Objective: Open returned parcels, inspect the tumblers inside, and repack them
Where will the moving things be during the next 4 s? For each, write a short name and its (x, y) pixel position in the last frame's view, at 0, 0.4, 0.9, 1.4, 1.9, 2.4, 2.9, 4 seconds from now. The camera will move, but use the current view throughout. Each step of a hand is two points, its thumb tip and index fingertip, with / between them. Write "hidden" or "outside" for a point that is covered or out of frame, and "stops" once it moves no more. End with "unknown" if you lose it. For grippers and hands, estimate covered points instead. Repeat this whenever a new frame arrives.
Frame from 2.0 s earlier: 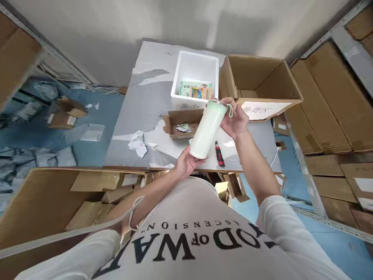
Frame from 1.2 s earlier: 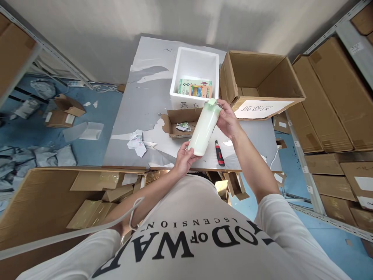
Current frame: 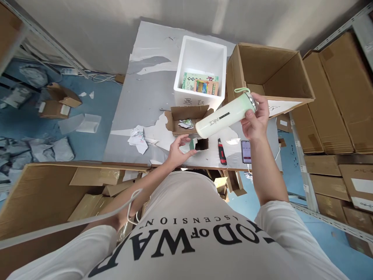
pale green tumbler: (226, 115) (222, 138) (202, 142) (200, 147) (198, 146) hidden hidden hidden
green and white product box: (200, 144) (197, 147) (196, 148) (196, 147) (196, 145) (196, 146) (199, 145) (288, 66)
left hand: (197, 151)/(190, 136) (203, 158)/(196, 134) (202, 155)/(197, 136) (201, 156)/(198, 137) (200, 154)/(195, 137) (196, 153)/(194, 143) (198, 152)/(197, 145) (190, 152)/(188, 145)
right hand: (247, 114)/(247, 95) (235, 138)/(240, 124) (208, 147)/(207, 130) (203, 156)/(197, 145) (199, 155)/(196, 142) (203, 152)/(199, 139) (202, 152)/(200, 146) (292, 64)/(312, 56)

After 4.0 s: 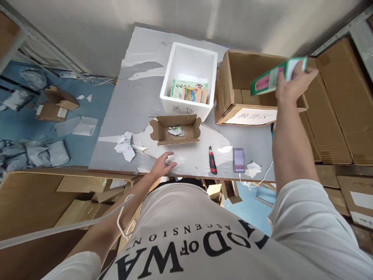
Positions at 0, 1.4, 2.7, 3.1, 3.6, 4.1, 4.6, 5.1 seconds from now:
green and white product box: (277, 76) (256, 100) stops
opened cardboard mailer with white label: (175, 129) (177, 130) (179, 142) (178, 149) (177, 150) (176, 151) stops
red and black utility knife: (212, 160) (212, 160) (212, 160) (212, 160) (212, 160) (212, 150) (159, 152) (162, 152)
left hand: (175, 163)/(174, 155) (166, 150)/(161, 143) (163, 160)/(163, 155) (160, 148)/(159, 152) (172, 164)/(174, 158) (171, 167)/(177, 160) stops

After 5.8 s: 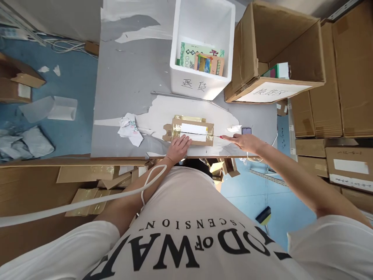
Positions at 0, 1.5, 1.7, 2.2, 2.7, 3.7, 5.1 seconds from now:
red and black utility knife: (227, 138) (228, 140) (227, 139) (229, 146) (239, 155) (215, 110) (215, 141)
right hand: (234, 142)/(222, 137) (222, 145)/(222, 136) (221, 146)/(221, 136) (225, 153)/(221, 143) (232, 159)/(231, 149) (212, 111)/(211, 110) (206, 146)/(209, 146)

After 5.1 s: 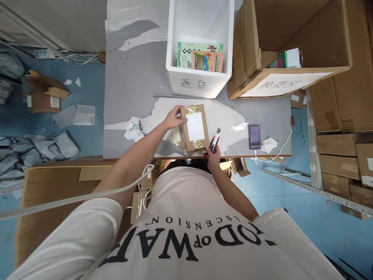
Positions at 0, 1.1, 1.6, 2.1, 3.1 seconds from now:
red and black utility knife: (214, 142) (182, 124) (196, 129) (227, 143) (228, 137)
left hand: (189, 121)/(187, 107) (179, 133)/(171, 124) unknown
right hand: (207, 147)/(211, 146) (187, 128)/(180, 120) (204, 133)/(196, 128) (232, 147)/(225, 141) unknown

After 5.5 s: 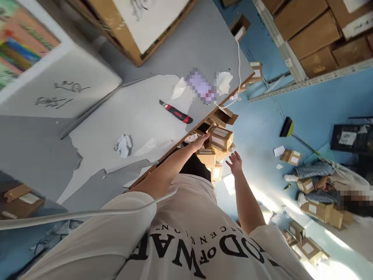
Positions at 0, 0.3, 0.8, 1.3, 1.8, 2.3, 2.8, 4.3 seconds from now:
crumpled printed label scraps: (124, 145) (124, 145) (121, 147) (168, 134) hidden hidden hidden hidden
left hand: (208, 134)/(207, 133) (191, 134)/(194, 129) (114, 190)/(121, 180) (135, 158)/(141, 154) (193, 134)/(195, 134) (177, 142)/(180, 140) (151, 155)/(155, 151) (113, 224)/(115, 219)
right hand: (233, 154)/(234, 151) (218, 135)/(222, 126) (129, 143)/(114, 139) (175, 134)/(172, 135) (228, 150)/(225, 149) (215, 117)/(217, 109) (199, 100)/(203, 87) (132, 214)/(119, 216)

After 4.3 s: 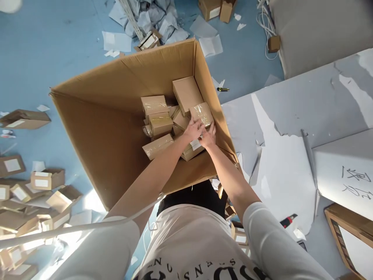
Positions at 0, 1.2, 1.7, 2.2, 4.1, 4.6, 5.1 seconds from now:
plain sealed cardboard parcel: (202, 117) (188, 126) (180, 133) (177, 132) (316, 214) (296, 204) (298, 203)
left hand: (207, 127)/(202, 121) (176, 133)/(174, 130) (166, 141)/(165, 137) (165, 144)/(160, 137) (295, 210)/(292, 179) (295, 192)/(282, 178) (283, 199)/(280, 184)
right hand: (198, 137)/(201, 124) (195, 126)/(203, 121) (192, 133)/(194, 130) (190, 133)/(194, 126) unknown

